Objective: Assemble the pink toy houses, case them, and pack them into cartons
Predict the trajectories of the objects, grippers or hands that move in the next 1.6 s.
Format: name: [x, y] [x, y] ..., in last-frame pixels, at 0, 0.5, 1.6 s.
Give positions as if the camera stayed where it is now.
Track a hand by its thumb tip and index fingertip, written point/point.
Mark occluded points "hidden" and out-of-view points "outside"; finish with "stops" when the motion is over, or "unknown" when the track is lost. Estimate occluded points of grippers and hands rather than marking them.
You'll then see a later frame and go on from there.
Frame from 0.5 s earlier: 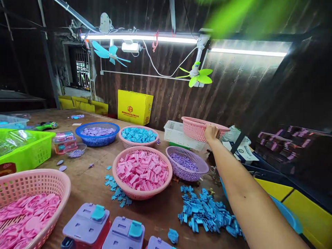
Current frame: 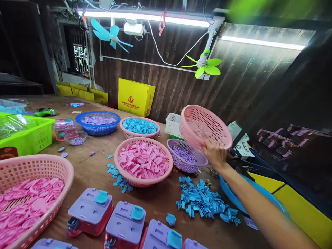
empty pink plastic basket: [205, 129] [193, 151] [194, 152]
right hand: [201, 144]/[203, 144] [181, 169]/[179, 163] [169, 174]/[165, 168]

